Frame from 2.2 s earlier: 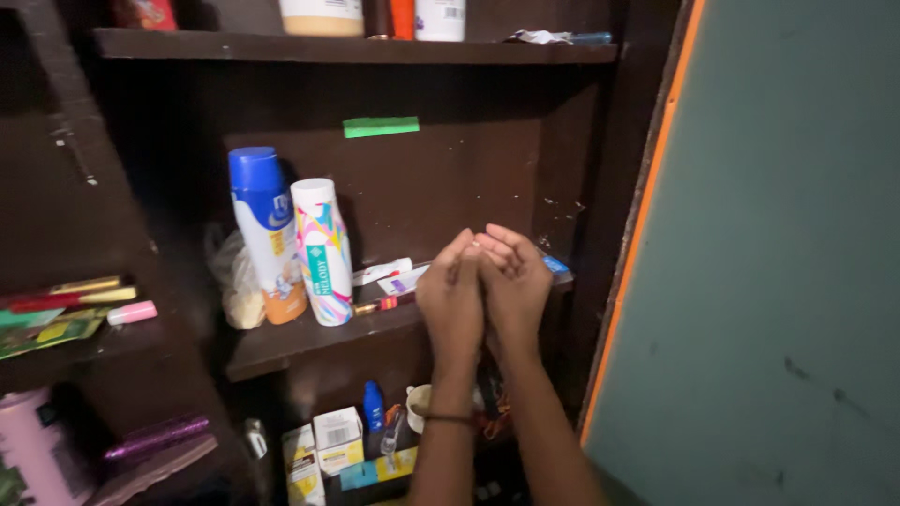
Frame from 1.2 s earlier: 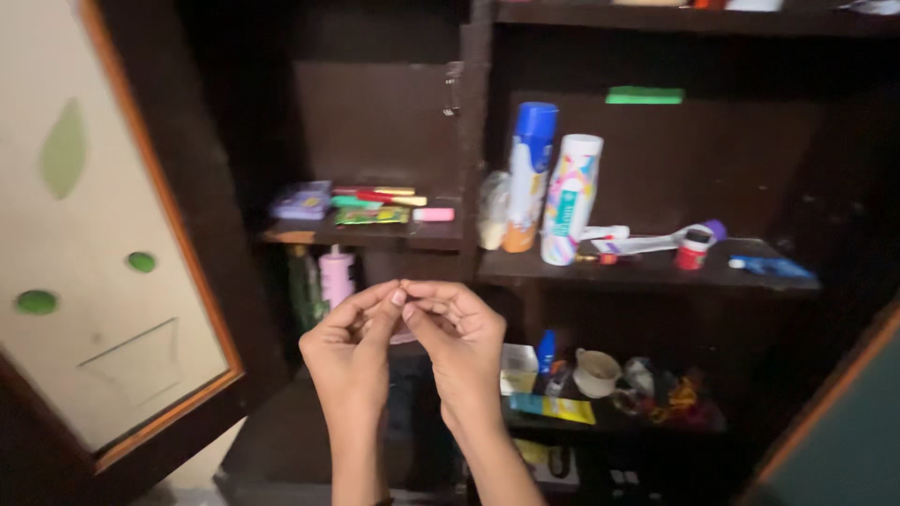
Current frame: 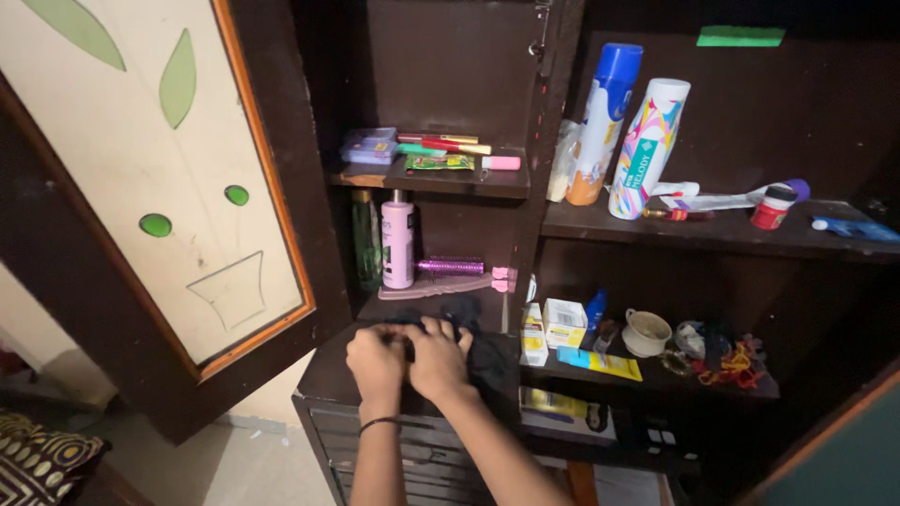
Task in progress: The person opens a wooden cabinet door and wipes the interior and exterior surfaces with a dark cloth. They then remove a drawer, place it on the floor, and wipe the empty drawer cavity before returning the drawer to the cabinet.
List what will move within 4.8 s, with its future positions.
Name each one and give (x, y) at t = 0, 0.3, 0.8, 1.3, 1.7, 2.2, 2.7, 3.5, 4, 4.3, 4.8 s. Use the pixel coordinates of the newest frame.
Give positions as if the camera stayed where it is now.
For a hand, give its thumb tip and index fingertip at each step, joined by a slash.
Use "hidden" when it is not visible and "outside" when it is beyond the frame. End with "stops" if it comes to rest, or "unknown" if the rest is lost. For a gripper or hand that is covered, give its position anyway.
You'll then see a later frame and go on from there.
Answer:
dark cloth: (464, 351) (467, 349) (489, 354) (321, 367) (172, 395) (179, 381) (315, 374) (541, 281) (549, 254) (544, 252) (582, 287)
wooden cabinet door with leaf-pattern glass: (157, 162) (157, 162) (157, 162) (157, 162) (157, 162) (148, 138) (252, 150) (412, 108) (425, 95) (426, 95) (425, 104)
left hand: (400, 333)/(399, 328) (408, 339)/(404, 334) (467, 343)/(464, 339) (297, 353)/(255, 341) (145, 368)/outside (162, 382)/(101, 347) (252, 414)/(266, 393) (486, 283)/(476, 271) (505, 247)/(489, 229) (507, 249)/(492, 228) (545, 318)/(534, 301)
right hand: (410, 359)/(406, 330) (416, 364)/(413, 335) (477, 368)/(473, 340) (309, 366)/(316, 338) (178, 380)/(182, 342) (173, 361)/(175, 326) (305, 342)/(311, 300) (528, 270)/(549, 248) (519, 264)/(542, 236) (511, 266)/(525, 231) (558, 296)/(571, 263)

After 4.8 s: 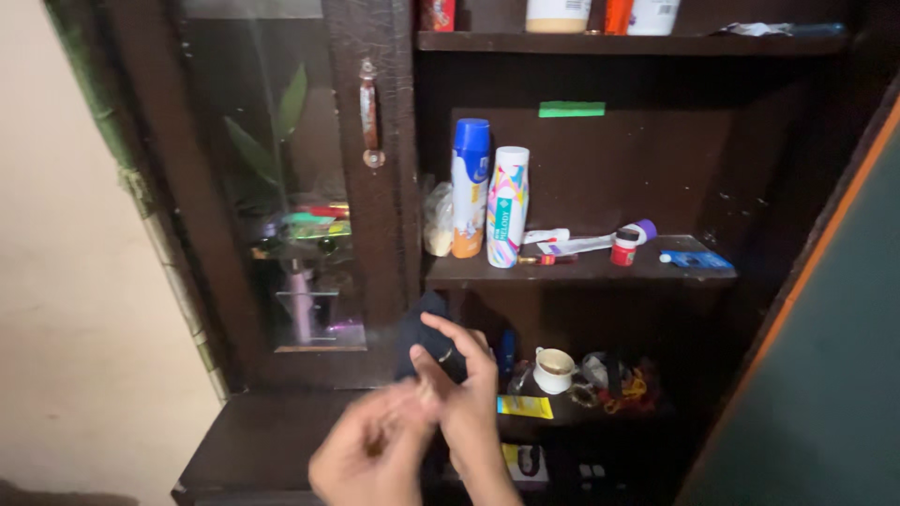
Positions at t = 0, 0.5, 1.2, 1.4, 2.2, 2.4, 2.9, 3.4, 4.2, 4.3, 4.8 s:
dark cloth: (427, 343) (447, 364) (371, 384) (333, 423) (301, 414) (317, 412) (398, 406) (336, 460) (288, 446) (297, 446) (327, 442)
left hand: (418, 374)/(406, 358) (429, 336)/(424, 312) (344, 389)/(341, 366) (311, 424)/(311, 390) (266, 447)/(253, 416) (303, 428)/(294, 397) (390, 418)/(393, 394) (306, 481)/(307, 441) (277, 489)/(249, 438) (279, 485)/(243, 444) outside/(255, 444)
right hand: (413, 353)/(425, 320) (433, 353)/(444, 322) (351, 387)/(357, 360) (321, 417)/(324, 389) (263, 436)/(254, 410) (306, 421)/(294, 396) (393, 417)/(396, 389) (312, 479)/(311, 437) (250, 463)/(252, 436) (254, 460)/(259, 437) (286, 452)/(285, 436)

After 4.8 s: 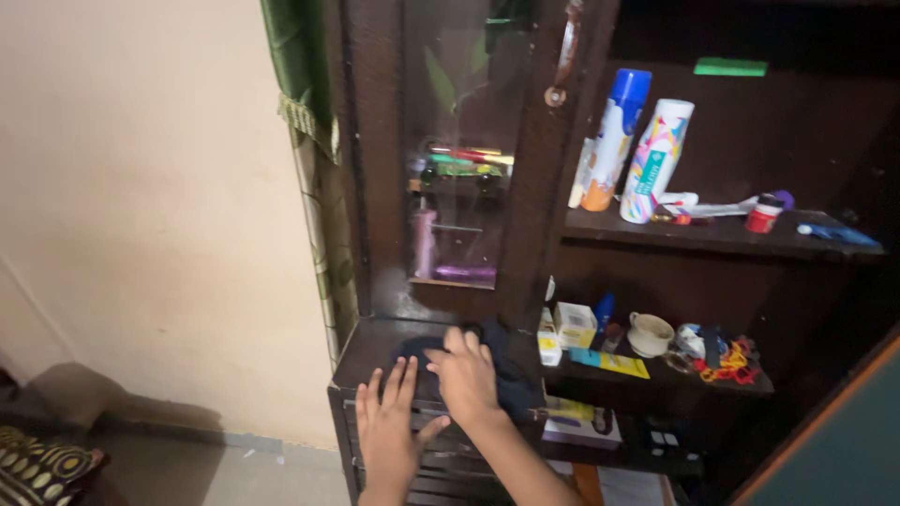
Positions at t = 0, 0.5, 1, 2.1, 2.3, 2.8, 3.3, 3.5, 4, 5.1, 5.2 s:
dark wooden drawer with metal handle: (439, 439) (439, 439) (439, 439) (439, 439) (439, 439) (439, 439) (426, 484) (423, 500) outside (426, 491) (427, 488)
left hand: (446, 427)/(409, 356) (413, 435)/(410, 358) (425, 440)/(411, 362) (427, 438)/(406, 390) (420, 452)/(415, 417) (420, 489)/(412, 471) outside outside outside (385, 496)/(339, 454) (379, 488)/(348, 459)
right hand: (429, 369)/(426, 355) (440, 374)/(434, 345) (447, 363)/(437, 339) (428, 474)/(430, 457) (420, 467)/(423, 457) (423, 472)/(420, 466) outside outside outside outside/(495, 499) outside/(495, 498)

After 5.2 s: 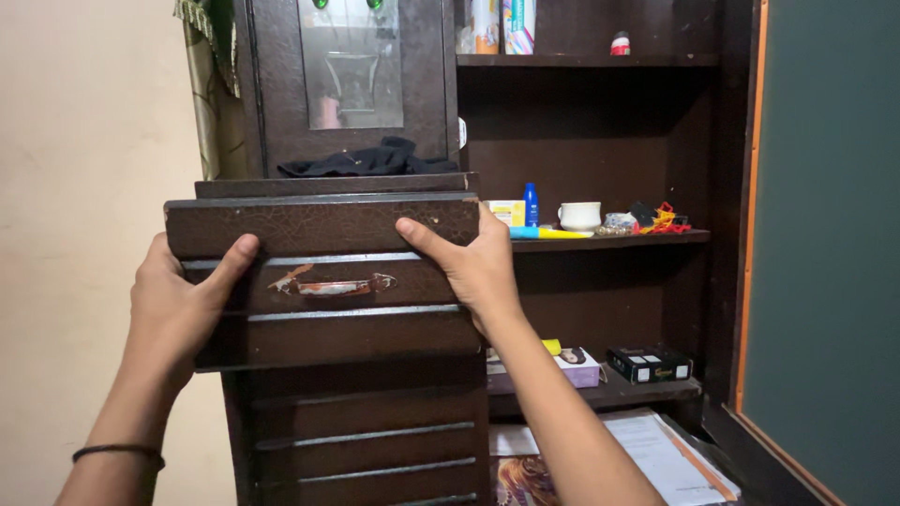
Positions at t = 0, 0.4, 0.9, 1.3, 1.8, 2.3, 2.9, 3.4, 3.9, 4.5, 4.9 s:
dark wooden drawer with metal handle: (335, 281) (334, 285) (332, 289) (336, 288) (330, 294) (323, 303) (328, 300) (319, 321) (313, 362) (329, 398) (346, 425)
left hand: (256, 245)/(212, 242) (254, 243)/(217, 245) (255, 251)/(201, 253) (255, 252)/(201, 255) (249, 261)/(190, 259) (230, 269)/(191, 263) (167, 252)/(218, 245) (156, 272)/(220, 265) (117, 348)/(184, 354) (41, 454)/(88, 458) (22, 474)/(70, 470)
right hand: (403, 228)/(422, 209) (402, 229)/(425, 211) (401, 234)/(426, 215) (401, 233)/(426, 216) (401, 241)/(428, 218) (513, 200)/(459, 221) (465, 233)/(447, 236) (459, 243)/(434, 256) (458, 308)/(452, 312) (491, 391)/(474, 346) (557, 424)/(547, 378)

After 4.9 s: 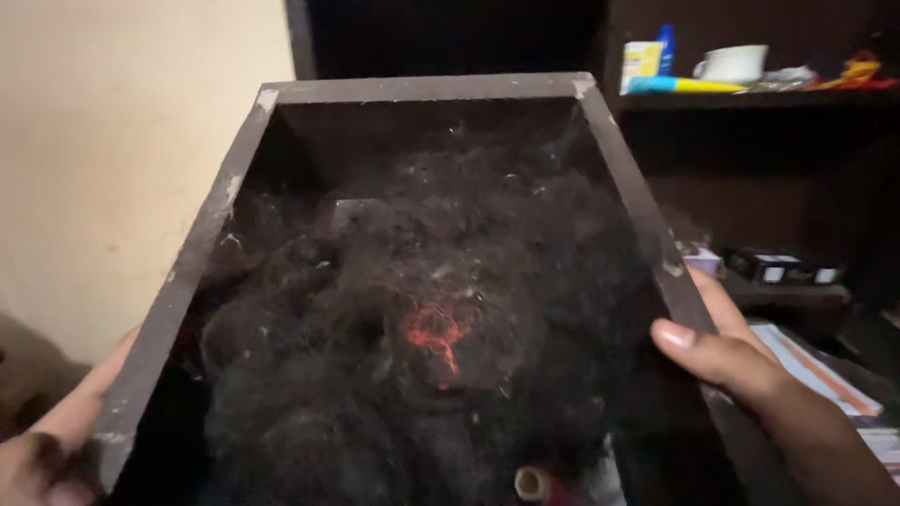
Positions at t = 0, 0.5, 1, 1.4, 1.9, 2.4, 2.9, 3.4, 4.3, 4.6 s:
dark wooden drawer with metal handle: (415, 309) (421, 321) (431, 291) (418, 301) outside outside outside outside outside outside
left hand: (101, 326)/(147, 326) (176, 298)/(217, 298) (224, 278)/(265, 275) (179, 338)/(230, 322) outside outside outside outside outside outside
right hand: (671, 330)/(650, 278) (648, 387)/(667, 294) (629, 370)/(619, 266) (583, 339)/(576, 254) outside/(356, 473) outside outside outside outside outside

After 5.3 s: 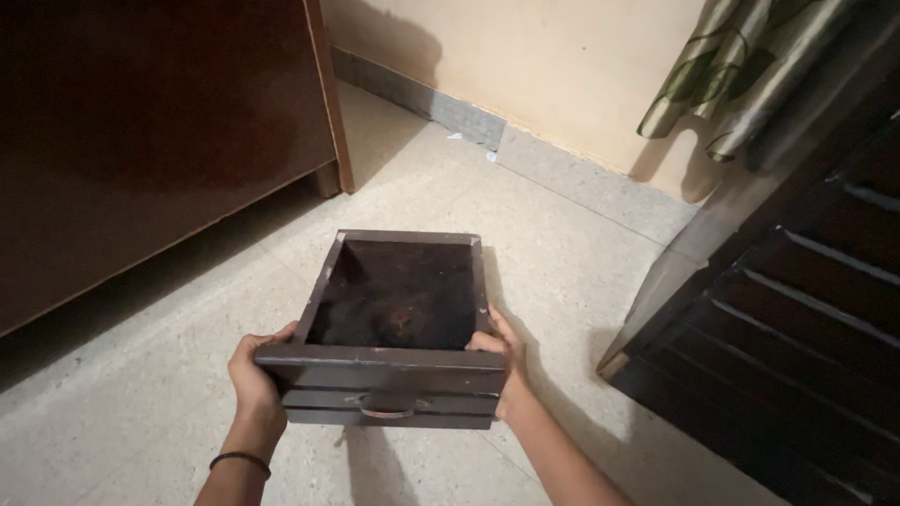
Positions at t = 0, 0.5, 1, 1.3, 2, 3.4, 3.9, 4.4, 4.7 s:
left hand: (262, 336)/(299, 322) (255, 331)/(291, 335) (280, 346)/(288, 348) (277, 350)/(284, 357) (368, 366)/(336, 324) (605, 36)/(594, 1) unknown
right hand: (472, 342)/(484, 305) (459, 356)/(469, 312) (457, 348)/(466, 315) (439, 348)/(464, 311) (422, 366)/(430, 339) (636, 19)/outside unknown

